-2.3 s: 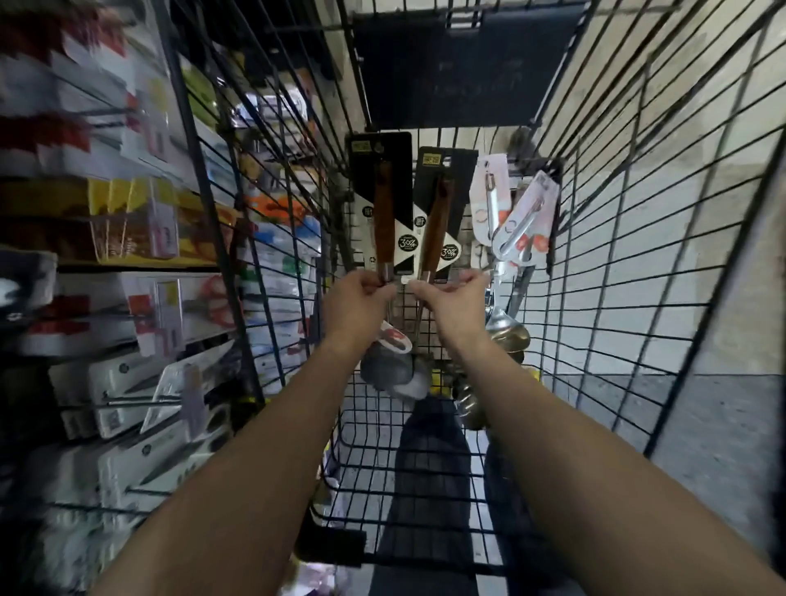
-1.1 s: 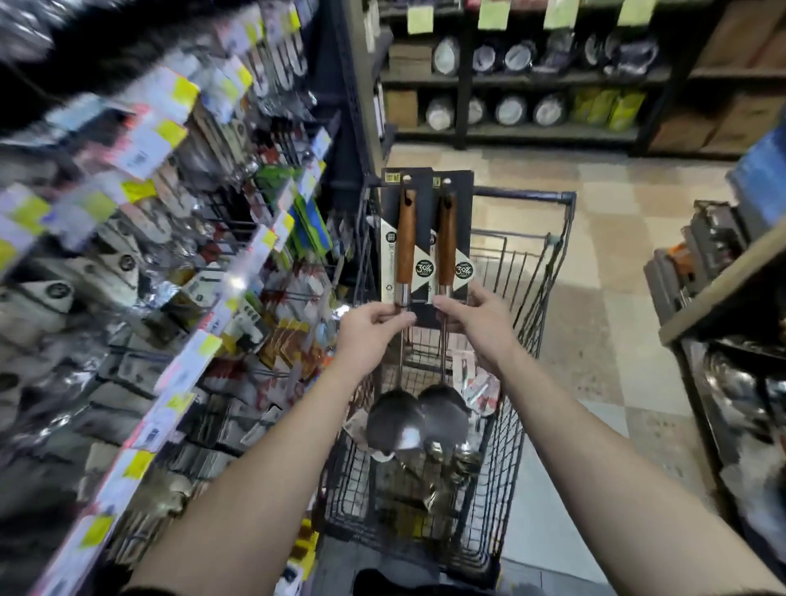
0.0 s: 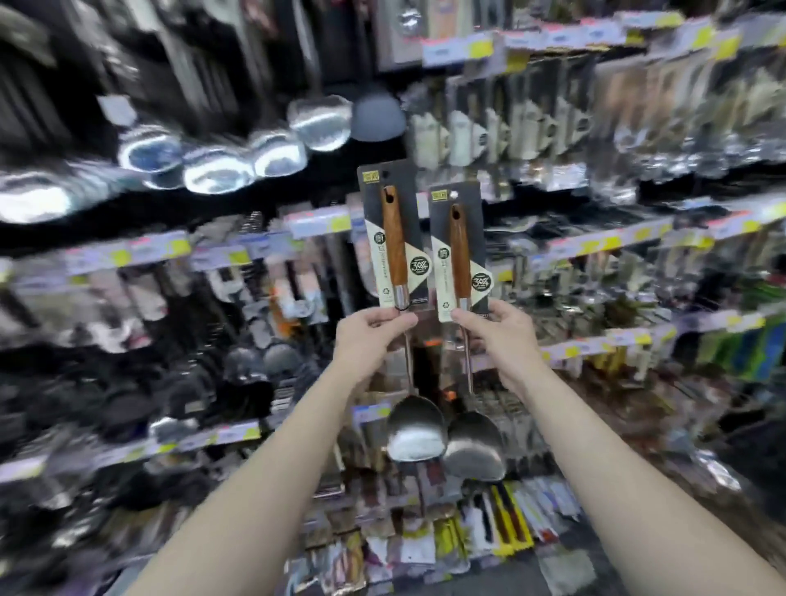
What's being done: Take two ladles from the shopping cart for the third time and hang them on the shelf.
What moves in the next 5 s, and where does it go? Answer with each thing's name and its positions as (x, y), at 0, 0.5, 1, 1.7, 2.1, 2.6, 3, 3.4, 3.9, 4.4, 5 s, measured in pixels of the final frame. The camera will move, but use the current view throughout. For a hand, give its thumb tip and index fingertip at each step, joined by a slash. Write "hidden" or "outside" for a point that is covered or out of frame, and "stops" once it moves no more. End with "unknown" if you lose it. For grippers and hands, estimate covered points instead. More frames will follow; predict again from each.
wooden-handled steel wok spatula: (404, 315) (30, 355) outside outside outside outside outside outside outside outside outside
wooden-handled steel wok spatula: (465, 329) (41, 360) outside outside outside outside outside outside outside outside outside
left hand: (415, 321)/(405, 322) (35, 344)/(46, 344) outside outside outside outside outside outside outside outside outside
right hand: (451, 314)/(455, 304) (110, 318)/(118, 307) outside outside outside outside outside outside outside outside outside

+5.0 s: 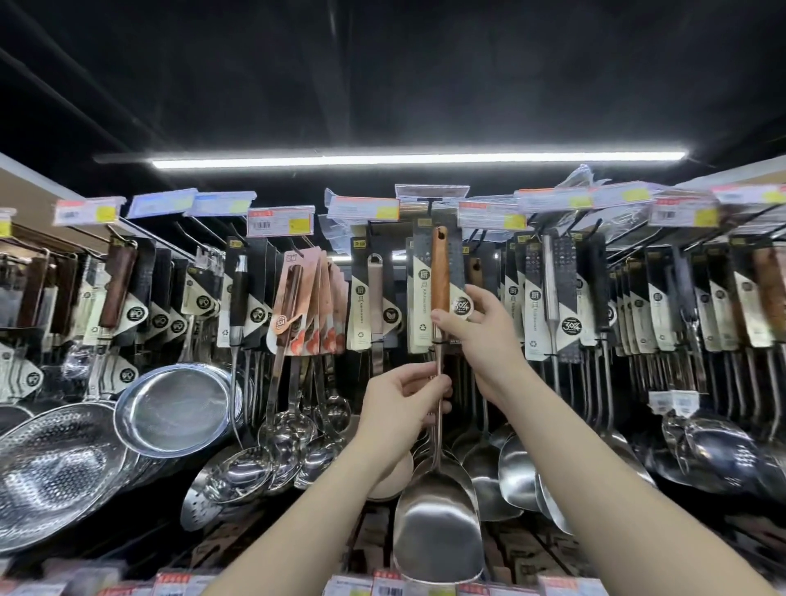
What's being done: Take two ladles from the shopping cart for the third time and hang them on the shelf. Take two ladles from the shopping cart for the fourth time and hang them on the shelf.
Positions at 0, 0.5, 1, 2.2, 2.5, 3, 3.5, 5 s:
left hand: (445, 379)/(443, 367) (438, 393)/(437, 373) (450, 414)/(437, 378) outside unknown

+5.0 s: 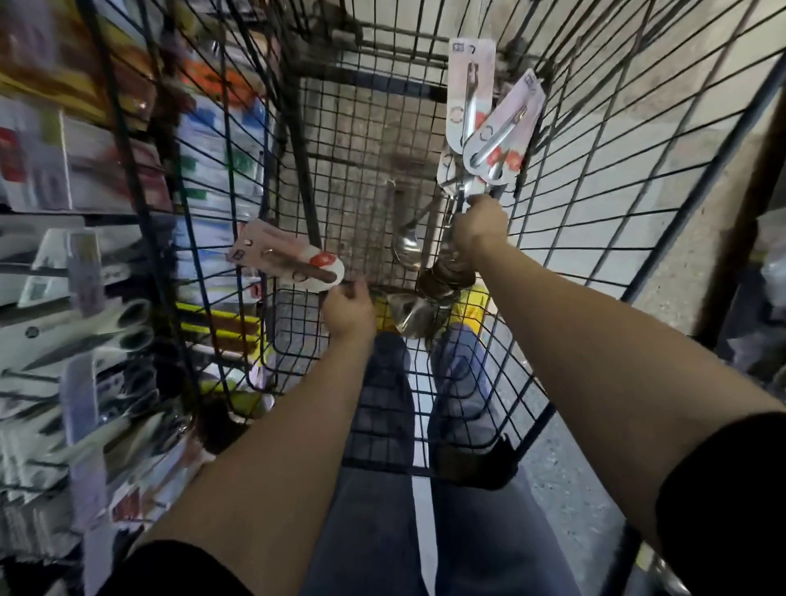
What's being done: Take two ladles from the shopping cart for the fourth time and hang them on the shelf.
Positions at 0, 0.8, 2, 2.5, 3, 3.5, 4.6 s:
small steel ladle with pink card: (338, 283) (379, 213) (360, 159) (180, 259) hidden hidden outside
small steel ladle with pink card: (467, 176) (447, 189) (458, 104) (429, 12) hidden hidden hidden
left hand: (359, 277)/(363, 293) (386, 228)/(390, 226) (363, 186)/(378, 195) (221, 297)/(259, 263) unknown
right hand: (468, 220)/(466, 210) (436, 212)/(430, 216) (451, 190)/(444, 178) (447, 235)/(425, 203) unknown

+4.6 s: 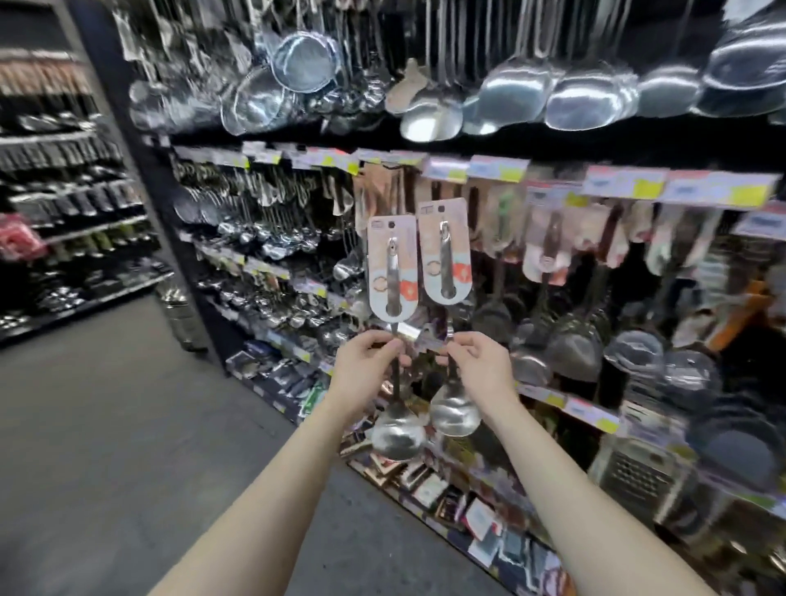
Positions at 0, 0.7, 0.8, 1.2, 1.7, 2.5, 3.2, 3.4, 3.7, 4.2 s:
small steel ladle with pink card: (394, 335) (292, 271) (280, 266) (252, 254) (260, 240) (277, 229) stops
small steel ladle with pink card: (450, 317) (347, 266) (334, 263) (293, 254) (310, 242) (319, 235) (330, 234) (324, 236) stops
left hand: (397, 341)/(400, 343) (295, 275)/(299, 277) (282, 269)/(286, 270) (251, 254)/(255, 259) (258, 242)/(264, 244) (276, 232)/(280, 233) stops
right hand: (452, 344)/(450, 347) (346, 286)/(345, 286) (335, 282)/(334, 282) (290, 271)/(286, 267) (305, 257)/(304, 256) (315, 247)/(315, 246) (326, 247)/(327, 245) (321, 249)/(320, 246) (315, 246)/(315, 241) (314, 245)/(317, 243)

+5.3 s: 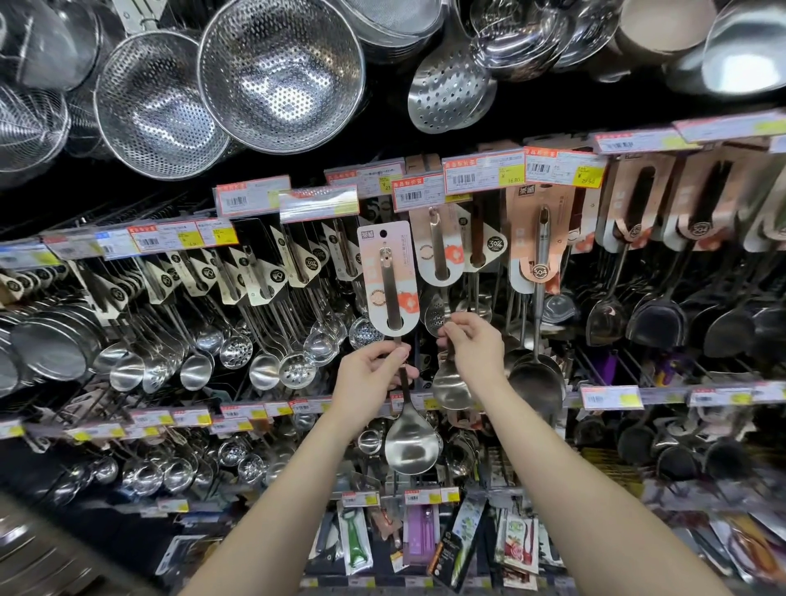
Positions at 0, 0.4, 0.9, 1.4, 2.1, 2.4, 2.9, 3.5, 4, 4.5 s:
small steel ladle with pink card: (398, 347) (404, 342) (409, 343) (434, 326) (437, 309) (437, 301) (432, 283) (426, 271) (426, 271) hidden
small steel ladle with pink card: (445, 301) (435, 286) (434, 277) hidden hidden hidden hidden hidden hidden hidden
left hand: (404, 348)/(409, 348) (408, 344)/(413, 345) (413, 343)/(417, 344) (437, 329)/(445, 325) (436, 312)/(441, 310) (435, 306)/(443, 305) (431, 284)/(443, 286) (424, 303)/(423, 295) (524, 371)/(526, 356) outside
right hand: (451, 325)/(447, 319) (439, 312)/(434, 308) (435, 316)/(438, 310) (440, 285)/(437, 278) (444, 266)/(443, 258) (443, 256)/(442, 250) (442, 242)/(440, 239) (449, 295)/(451, 279) (581, 381)/(589, 351) outside

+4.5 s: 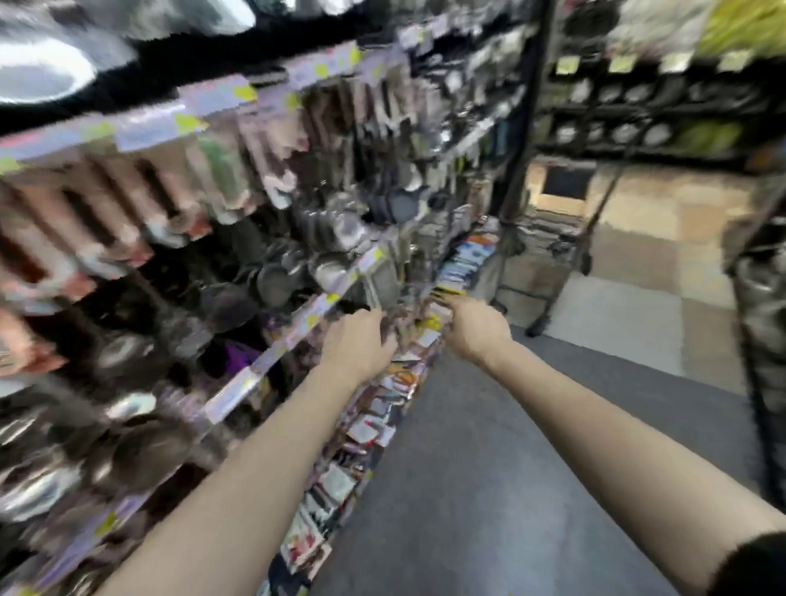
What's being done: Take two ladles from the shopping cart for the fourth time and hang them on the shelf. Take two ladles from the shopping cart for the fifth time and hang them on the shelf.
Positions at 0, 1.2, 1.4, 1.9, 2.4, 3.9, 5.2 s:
small steel ladle with pink card: hidden (535, 237) (535, 237) (535, 237) (535, 237) (539, 235) (559, 164)
small steel ladle with pink card: hidden (573, 242) (573, 242) (573, 242) (573, 242) (569, 240) (579, 161)
left hand: (396, 330)/(383, 320) (546, 179)/(537, 177) (554, 172)/(546, 171) (558, 167)/(550, 169) (549, 185)/(544, 188) (541, 236)/(537, 235) (560, 160)/(564, 162)
right hand: (445, 324)/(441, 310) (580, 189)/(581, 191) (582, 180)/(583, 184) (585, 177)/(586, 179) (578, 194)/(577, 199) (569, 242)/(569, 242) (579, 162)/(574, 161)

